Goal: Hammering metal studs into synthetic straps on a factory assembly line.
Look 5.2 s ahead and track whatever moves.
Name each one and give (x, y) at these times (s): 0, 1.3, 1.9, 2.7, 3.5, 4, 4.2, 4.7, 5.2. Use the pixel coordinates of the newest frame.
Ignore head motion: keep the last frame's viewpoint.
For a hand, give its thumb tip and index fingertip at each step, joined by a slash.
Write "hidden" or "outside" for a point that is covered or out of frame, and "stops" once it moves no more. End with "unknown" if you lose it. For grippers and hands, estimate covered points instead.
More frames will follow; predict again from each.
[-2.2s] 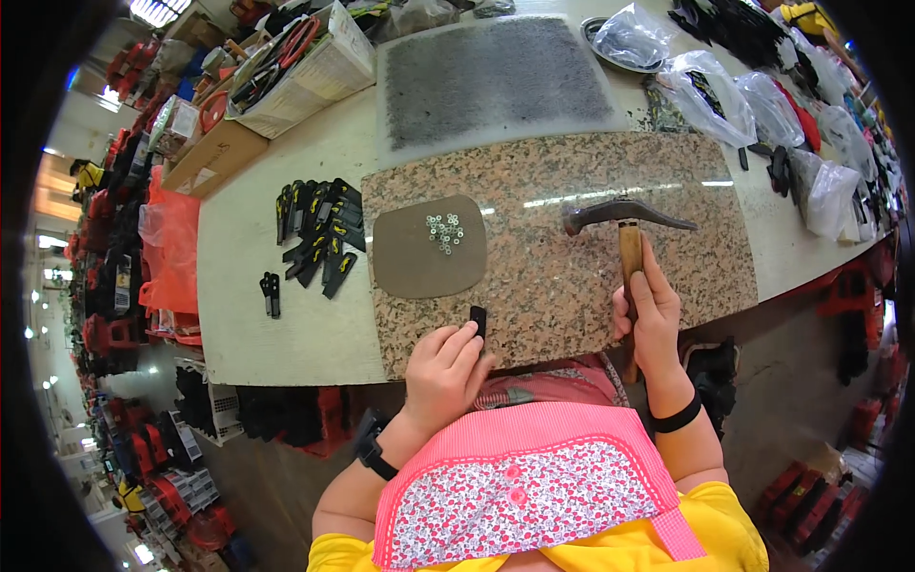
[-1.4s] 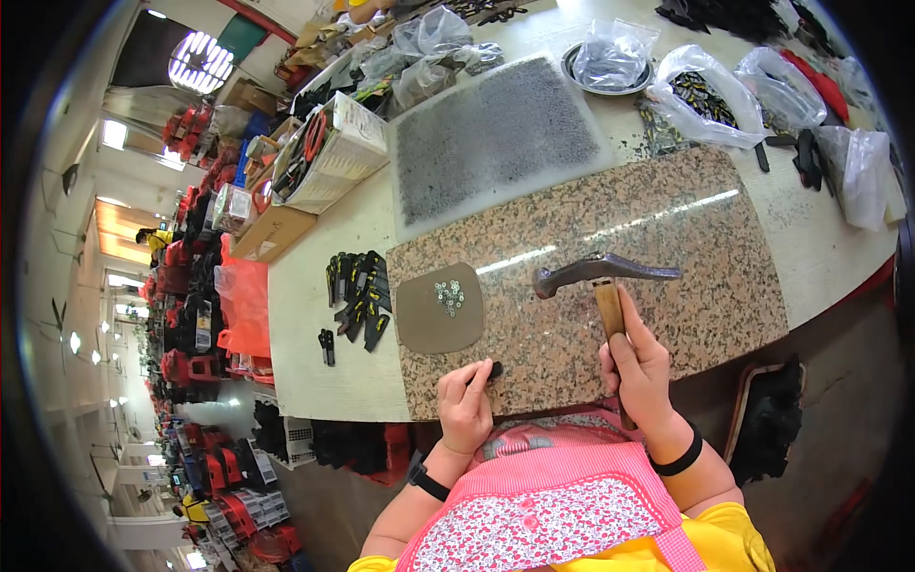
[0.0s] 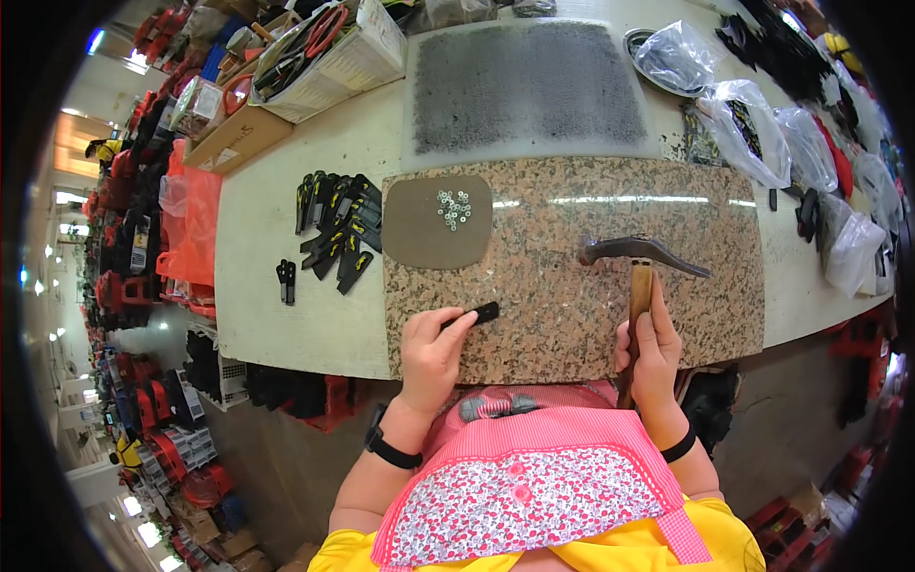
hammer with wooden handle: (640, 279) (548, 308) (548, 304) (553, 317) (545, 317) (558, 308) (537, 313) stops
black synthetic strap: (478, 315) (467, 302) (467, 302) (485, 300) (484, 298) (480, 301) (471, 301) (461, 305) (474, 301)
left hand: (463, 331)/(471, 312) (449, 267)/(452, 242) (447, 212)/(444, 211) (479, 300)/(481, 294) (470, 314)/(475, 298) (470, 314)/(470, 304) (464, 300)/(463, 279) (454, 225)/(449, 223) (470, 303)/(472, 297)
right hand: (644, 312)/(653, 272) (571, 340)/(550, 303) (571, 339)/(552, 300) (570, 350)/(555, 312) (578, 346)/(551, 309) (566, 350)/(546, 303) (559, 343)/(539, 305) (559, 345)/(541, 309) unknown

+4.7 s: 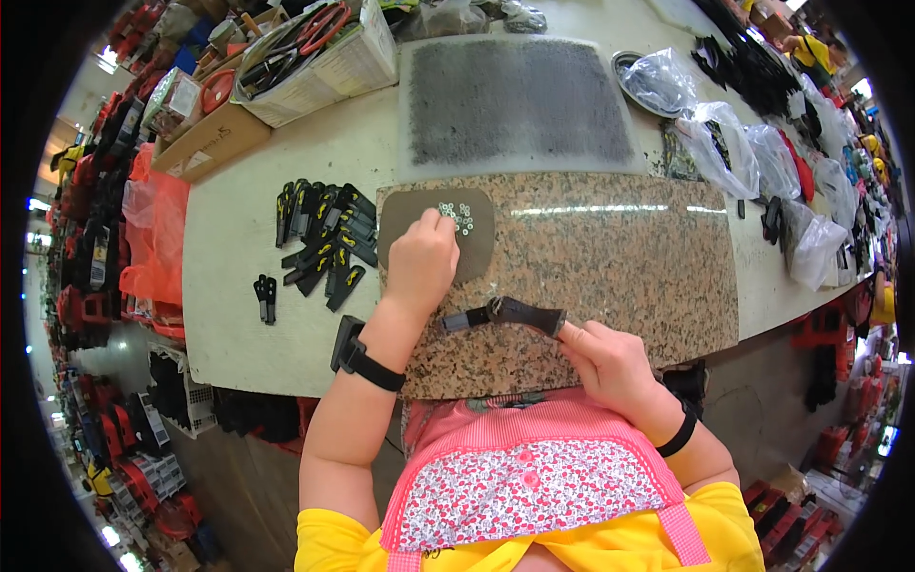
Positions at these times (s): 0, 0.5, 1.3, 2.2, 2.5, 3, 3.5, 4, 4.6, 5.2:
hammer with wooden handle: (546, 322) (550, 324) (556, 328) (627, 271) (643, 269) (646, 277) (640, 269) (634, 265) (635, 269) (646, 275)
black synthetic strap: (467, 319) (479, 314) (476, 318) (265, 297) stops
black synthetic strap: hidden hidden hidden hidden hidden hidden hidden hidden (297, 217) (398, 294)
left hand: (451, 239)/(446, 237) (470, 317)/(473, 310) (460, 333)/(471, 317) (270, 309)/(264, 301) (332, 263)/(308, 235) (358, 194)/(313, 171) (311, 220)/(275, 203) (332, 235)/(325, 229) (305, 224)/(299, 222) (382, 297)/(387, 300)

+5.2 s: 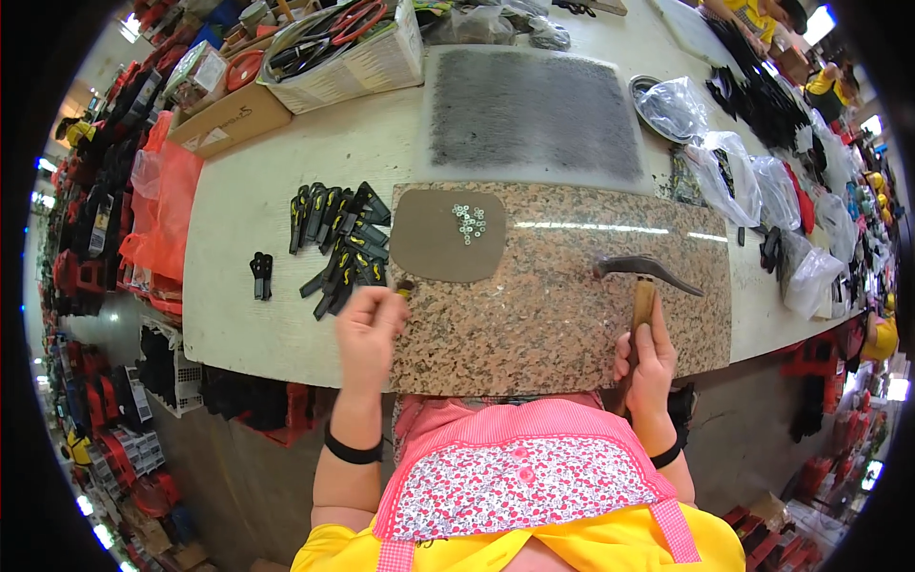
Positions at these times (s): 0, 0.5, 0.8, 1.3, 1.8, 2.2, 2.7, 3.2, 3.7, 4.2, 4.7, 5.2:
hammer with wooden handle: (643, 293) (645, 315) (610, 289) (584, 303) (571, 325) (562, 326) (550, 328) (550, 332) (548, 335) (548, 339) (536, 333) (542, 332)
black synthetic strap: (402, 292) (491, 310) (477, 304) (473, 314) (492, 310) (482, 320) (477, 323) (477, 323) (490, 317) (486, 317) (481, 316) (474, 324)
left hand: (387, 293)/(391, 297) (482, 334)/(485, 300) (470, 317)/(453, 268) (477, 368)/(475, 327) (467, 349)/(481, 317) (463, 346)/(488, 316) (462, 265)/(463, 253) (474, 300)/(473, 296) (482, 320)/(487, 312) (468, 333)/(486, 317) (467, 334)/(478, 321) (451, 291)/(452, 268)
right hand: (642, 326)/(652, 293) (654, 362)/(660, 315) (624, 339)/(628, 288) (594, 349)/(596, 302) (591, 358)/(583, 323) (581, 359)/(573, 322) (571, 362)/(559, 323) (568, 366)/(558, 328) (564, 369)/(558, 331) (571, 369)/(556, 332) (563, 364)/(539, 323) (563, 363)/(547, 327)

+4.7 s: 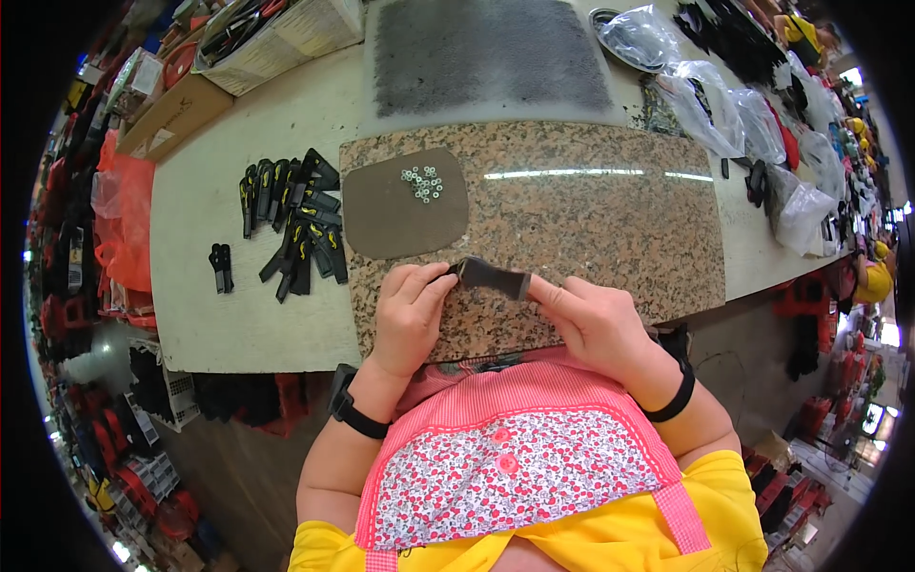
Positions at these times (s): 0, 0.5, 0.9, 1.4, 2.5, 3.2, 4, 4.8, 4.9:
hammer with wooden handle: (512, 283) (520, 282) (525, 278) (520, 284) (506, 288) (531, 270) (625, 235) (560, 305) (555, 307)
black synthetic strap: (452, 272) (443, 280) (443, 280) (453, 275) (445, 278) (446, 271) (236, 273) stops
left hand: (439, 293)/(449, 277) (415, 248)/(413, 223) (403, 178)/(398, 178) (441, 272)/(441, 270) (438, 291)/(438, 284) (421, 282)/(420, 274) (308, 228)/(295, 223) (456, 320)/(476, 288) (456, 320)/(476, 287)
right hand: (547, 314)/(514, 271) (547, 313)/(524, 275) (547, 315)/(527, 274) (545, 319)/(528, 278) (542, 319)/(515, 279) (559, 303)/(548, 282) (628, 274)/(636, 233) (585, 333)/(574, 292) (573, 335)/(562, 294)

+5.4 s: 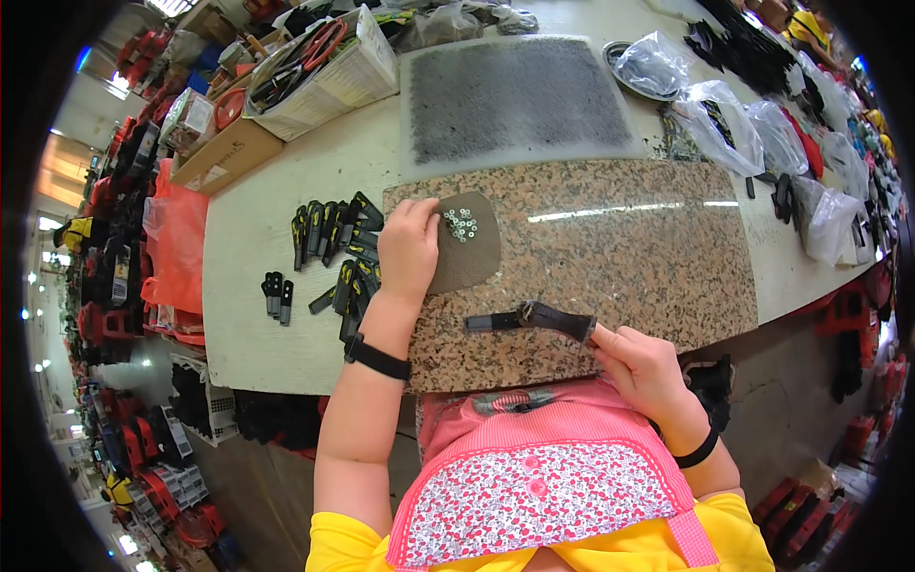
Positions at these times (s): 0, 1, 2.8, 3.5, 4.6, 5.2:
hammer with wooden handle: (572, 326) hidden (563, 340) hidden (591, 359) (634, 277)
black synthetic strap: (493, 322) (513, 318) (491, 329) (506, 326) (493, 332) (293, 297)
left hand: (433, 215)/(434, 202) (502, 325)/(509, 315) (451, 232)/(446, 234) (496, 334)/(498, 325) (488, 350)/(488, 340) (337, 282)/(328, 276)

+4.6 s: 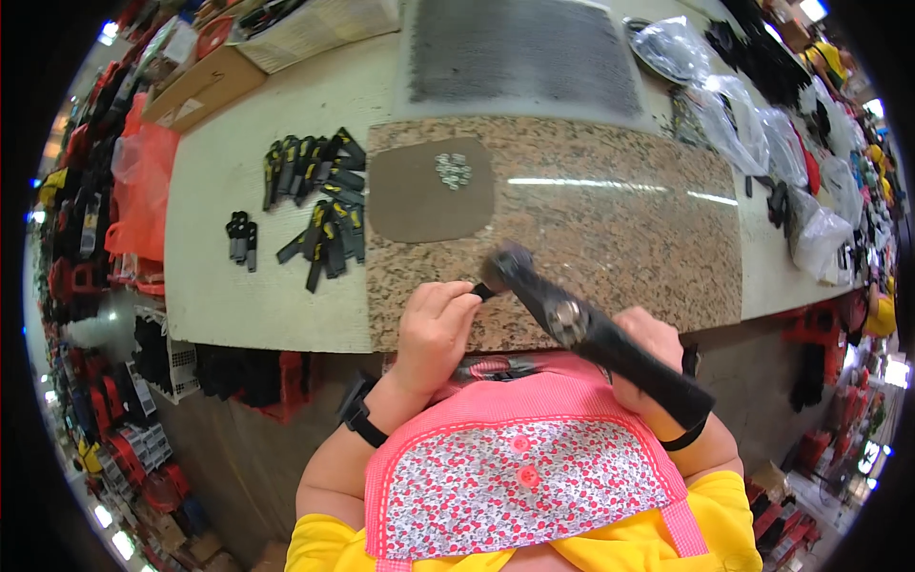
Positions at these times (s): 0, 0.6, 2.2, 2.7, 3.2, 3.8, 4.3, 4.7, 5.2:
hammer with wooden handle: (589, 332) (631, 254) (572, 290) (572, 295) (572, 293) (575, 281) (562, 296) (562, 296) (563, 289)
black synthetic strap: (482, 292) (265, 239) stops
black synthetic strap: hidden hidden (484, 286) (504, 281) (499, 281) (498, 279) (482, 283) stops
left hand: (474, 310)/(475, 299) (314, 224)/(305, 217) (465, 201)/(459, 202) (487, 299)/(502, 280) (483, 298)/(495, 281) (481, 298)/(488, 286) (437, 193)/(439, 172) (436, 177)/(437, 175) (442, 179)/(438, 176)
right hand: (590, 338)/(576, 308) (630, 290)/(638, 252) (592, 327)/(587, 289) (589, 331)/(585, 290) (591, 331)/(584, 286) (604, 322)/(588, 276) (585, 331)/(573, 292) stops

